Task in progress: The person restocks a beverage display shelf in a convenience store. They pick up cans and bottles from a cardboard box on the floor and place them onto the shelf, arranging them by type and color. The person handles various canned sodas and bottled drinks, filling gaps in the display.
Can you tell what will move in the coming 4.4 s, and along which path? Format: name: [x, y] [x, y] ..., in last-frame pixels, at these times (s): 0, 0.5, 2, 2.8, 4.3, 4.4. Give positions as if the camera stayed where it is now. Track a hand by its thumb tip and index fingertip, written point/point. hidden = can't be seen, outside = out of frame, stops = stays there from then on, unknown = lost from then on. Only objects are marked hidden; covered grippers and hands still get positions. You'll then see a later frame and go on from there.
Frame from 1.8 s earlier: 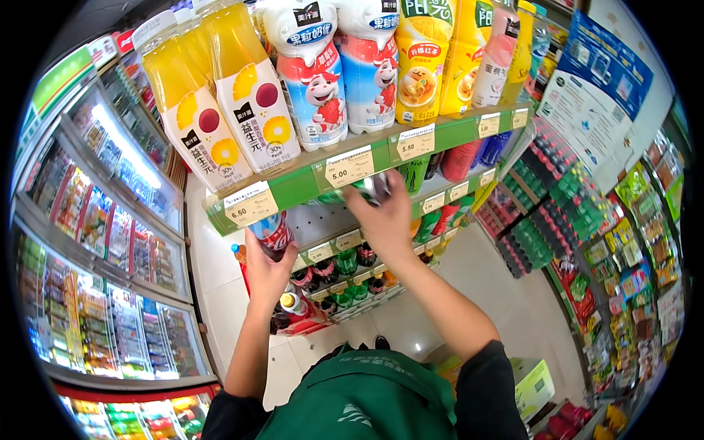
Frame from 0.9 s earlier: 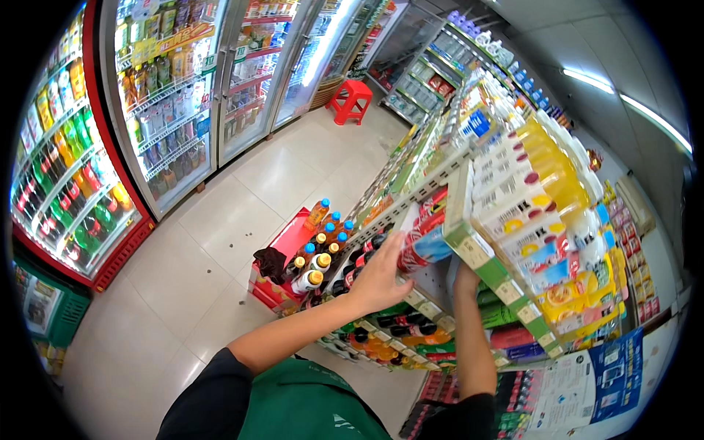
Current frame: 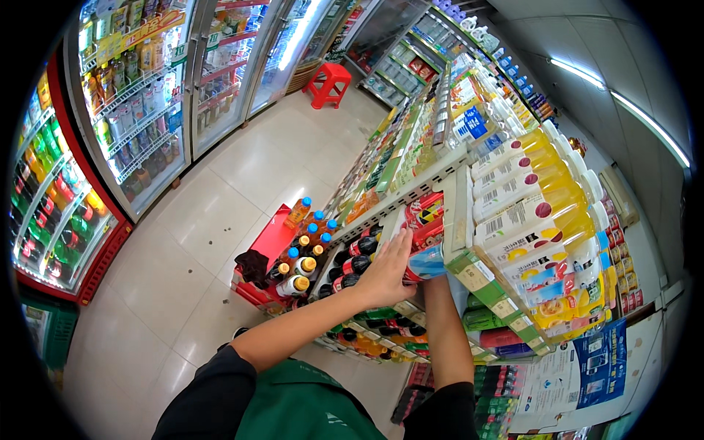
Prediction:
blue and red Coca-Cola can: [425, 264] [416, 264] [406, 257] stops
left hand: [414, 285]/[408, 230] [404, 286]/[402, 230] [348, 310]/[321, 275] [331, 377]/[296, 365] outside outside

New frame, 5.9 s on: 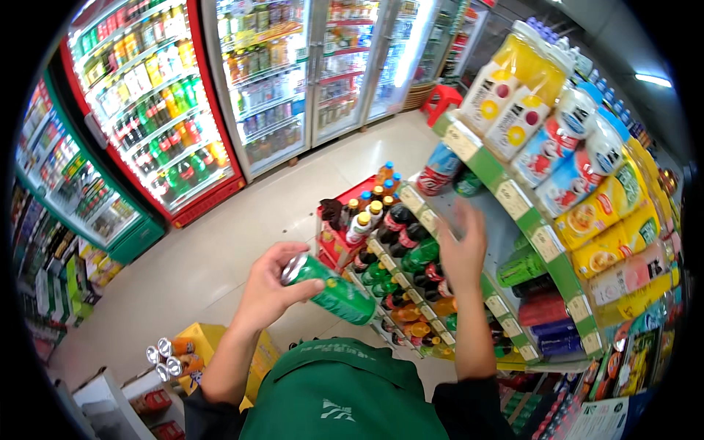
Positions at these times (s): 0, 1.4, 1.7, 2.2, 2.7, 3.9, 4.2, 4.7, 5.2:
green Sprite can: [330, 289] [462, 190] stops
left hand: [321, 286]/[309, 250] [314, 317]/[306, 280] [317, 320]/[311, 284] [315, 330]/[313, 299] [301, 338]/[296, 307] [245, 371]/[226, 360] [220, 429]/[200, 429] outside outside
right hand: [432, 226]/[454, 202] [445, 191]/[475, 180] [442, 193]/[471, 182] [507, 184]/[503, 182] [485, 158]/[483, 160] [313, 282]/[304, 270] [256, 344]/[240, 334] [191, 361]/[169, 355] [252, 426]/[226, 426]

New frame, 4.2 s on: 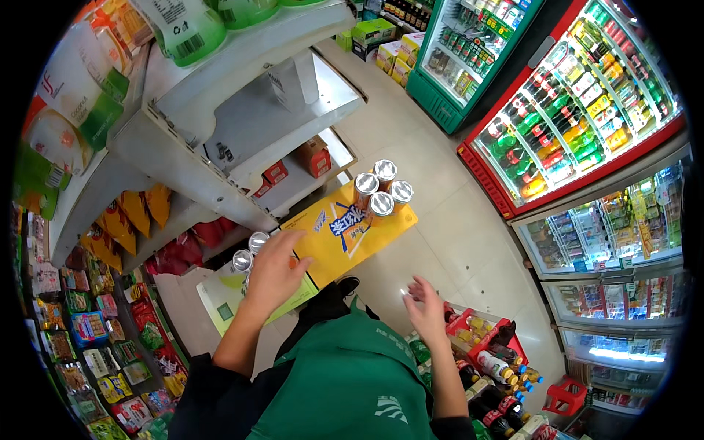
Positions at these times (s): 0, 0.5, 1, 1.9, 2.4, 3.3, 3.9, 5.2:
red Coca-Cola can: [281, 266] [281, 266] [281, 265] [457, 368] outside outside outside outside
red Coca-Cola can: [265, 283] [265, 283] [263, 283] [388, 299] [476, 414] [495, 401] outside outside
left hand: [308, 262]/[301, 234] [259, 261]/[249, 236] [273, 290]/[246, 256] [381, 293]/[388, 272] [460, 406]/[490, 395] [476, 397]/[505, 381] outside [435, 415]/[458, 418]
right hand: [408, 297]/[417, 277] [388, 226]/[397, 201] [302, 282]/[296, 249] [430, 353]/[463, 346] outside outside [476, 437]/outside outside

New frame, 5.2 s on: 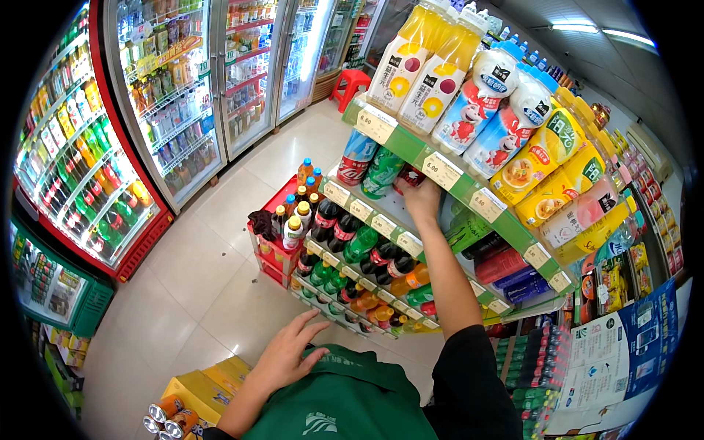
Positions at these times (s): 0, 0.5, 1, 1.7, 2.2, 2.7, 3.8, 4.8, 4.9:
red Coca-Cola can: [411, 173] [411, 173] hidden hidden [432, 215] [402, 247] [459, 177] hidden hidden
red Coca-Cola can: [409, 179] [426, 190] [415, 181] [405, 181] stops
left hand: [328, 354]/[328, 325] [324, 357]/[324, 330] [323, 355]/[324, 328] [320, 356]/[322, 331] [323, 356]/[327, 332] [324, 355]/[329, 331] [327, 356]/[327, 330] [314, 350]/[308, 326] [316, 351]/[310, 328]
right hand: [396, 177]/[415, 167] [419, 190]/[434, 181] [409, 191]/[429, 172] [419, 165]/[426, 158] [426, 213]/[431, 206] [394, 271]/[427, 241] [455, 173]/[460, 164] [451, 135]/[442, 135] [451, 135]/[442, 134]

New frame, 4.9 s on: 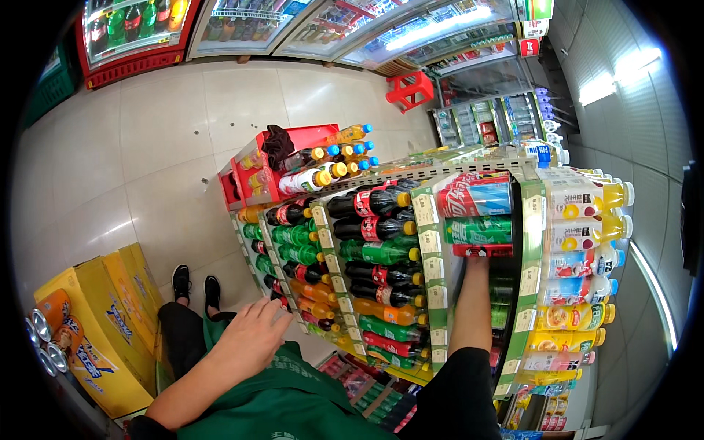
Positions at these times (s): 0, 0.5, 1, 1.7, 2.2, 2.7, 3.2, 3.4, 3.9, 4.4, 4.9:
red Coca-Cola can: hidden hidden hidden hidden hidden hidden outside outside [154, 416] [193, 376] [180, 390]
red Coca-Cola can: hidden hidden hidden hidden hidden outside outside outside outside [193, 428] [189, 423]
left hand: [280, 343]/[291, 316] [280, 349]/[290, 325] [277, 350]/[287, 326] [280, 355]/[291, 332] [273, 341]/[281, 328] [183, 389]/[152, 377] [135, 431]/outside [136, 432]/outside [127, 399]/[133, 391] [132, 348]/[165, 358] [119, 361]/[147, 360]
right hand: [493, 219]/[485, 210] [495, 217]/[486, 208] [494, 215]/[484, 205] [492, 221]/[480, 208] [495, 223]/[478, 211] [490, 260]/[509, 253] [186, 369]/[172, 374] [197, 379]/[183, 384] [199, 387]/[171, 355] [213, 356]/[190, 345] [203, 380]/[173, 342]

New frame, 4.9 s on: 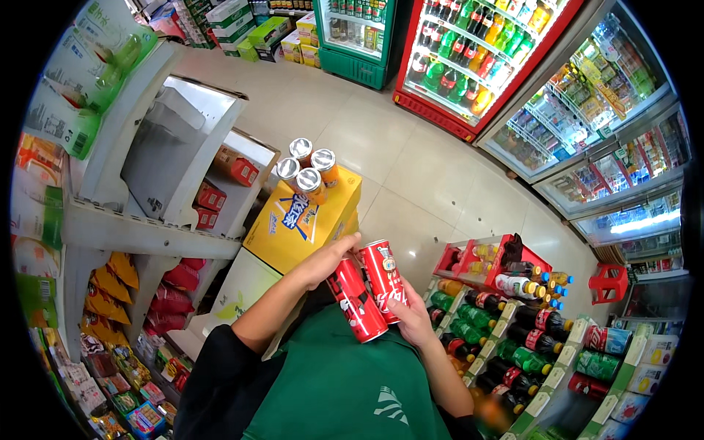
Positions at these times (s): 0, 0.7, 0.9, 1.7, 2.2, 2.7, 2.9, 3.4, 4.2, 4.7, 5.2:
red Coca-Cola can: [384, 282] [437, 291] [484, 336] hidden hidden hidden hidden hidden hidden hidden hidden
red Coca-Cola can: [356, 298] [398, 286] [435, 305] [430, 284] [415, 276] [469, 297] [544, 328] [584, 404] [576, 387] [574, 394] hidden
left hand: [356, 234]/[361, 258] [390, 262]/[404, 257] [418, 286]/[432, 290] [417, 279]/[427, 276] [406, 279]/[415, 274] [444, 310]/[460, 291] [504, 350]/[538, 321] [561, 401]/[590, 398] [559, 382]/[570, 377] [411, 276]/[413, 273] [320, 203]/[302, 182]
right hand: [388, 300]/[388, 271] [402, 307]/[442, 280] [447, 341]/[488, 337] [585, 389]/[590, 395] [588, 395]/[592, 396] [581, 385]/[589, 387] [578, 382]/[582, 387] [570, 380]/[572, 382] [561, 379]/[574, 392] [565, 382]/[573, 391] [551, 333]/[582, 353]

